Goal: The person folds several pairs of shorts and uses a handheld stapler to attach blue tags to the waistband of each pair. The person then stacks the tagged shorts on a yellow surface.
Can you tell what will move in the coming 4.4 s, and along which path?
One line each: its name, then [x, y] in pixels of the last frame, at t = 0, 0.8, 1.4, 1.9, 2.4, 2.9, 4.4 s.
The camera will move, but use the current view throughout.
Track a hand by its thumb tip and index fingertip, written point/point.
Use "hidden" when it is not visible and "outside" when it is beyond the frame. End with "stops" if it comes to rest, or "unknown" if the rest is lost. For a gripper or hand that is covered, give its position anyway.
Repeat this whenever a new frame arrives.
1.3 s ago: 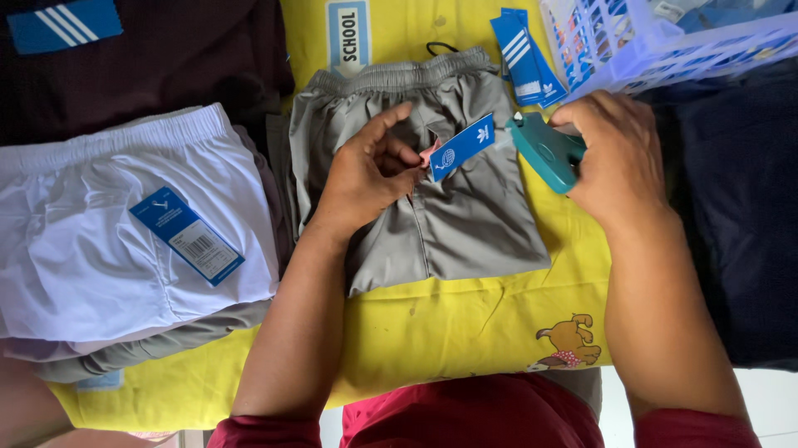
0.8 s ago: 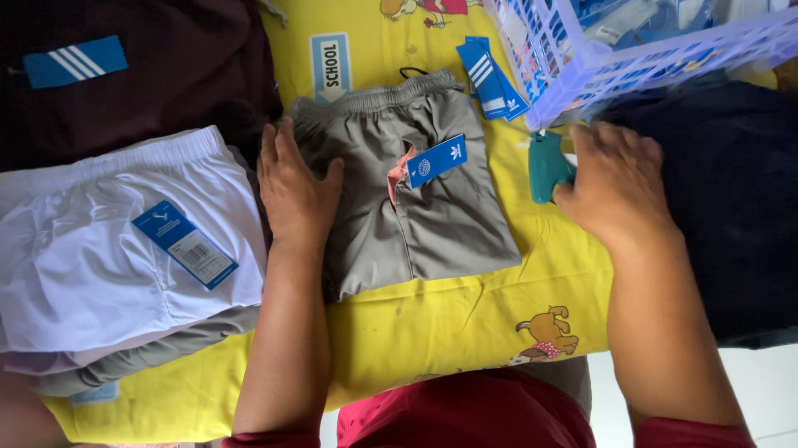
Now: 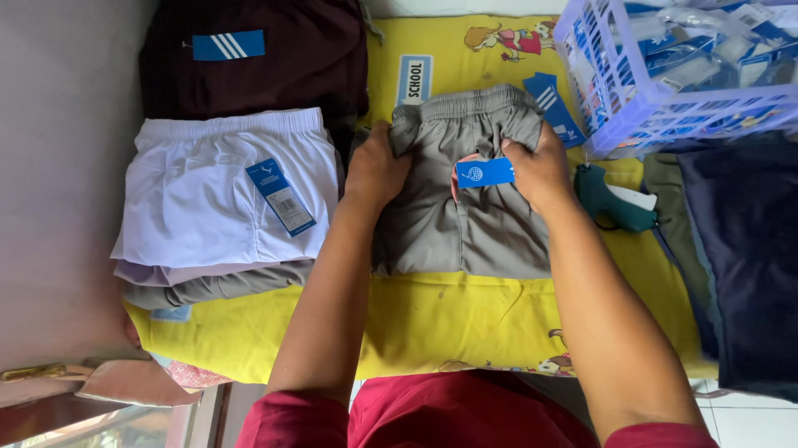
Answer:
gray shorts with blue tag: [459, 187] [438, 200] [302, 247] [134, 282] [170, 197] [218, 194] [216, 201]
left hand: [407, 156]/[389, 134] [380, 150]/[394, 132] [159, 207]/[171, 137] outside [54, 116]/[6, 39] [139, 235]/[121, 227] [221, 171]/[200, 137]
right hand: [511, 136]/[513, 134] [500, 152]/[517, 111] [431, 157]/[417, 104] [271, 178]/[255, 146] [273, 115]/[266, 70] [292, 123]/[312, 97] [228, 200]/[223, 133]

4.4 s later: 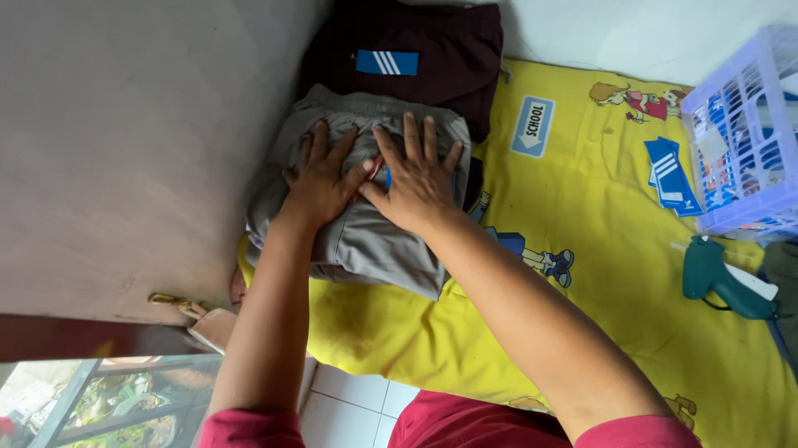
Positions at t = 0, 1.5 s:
gray shorts with blue tag: [368, 187] [388, 189]
left hand: [372, 162]/[355, 129] [567, 237]/[584, 211]
right hand: [365, 189]/[378, 130] [618, 267]/[634, 238]

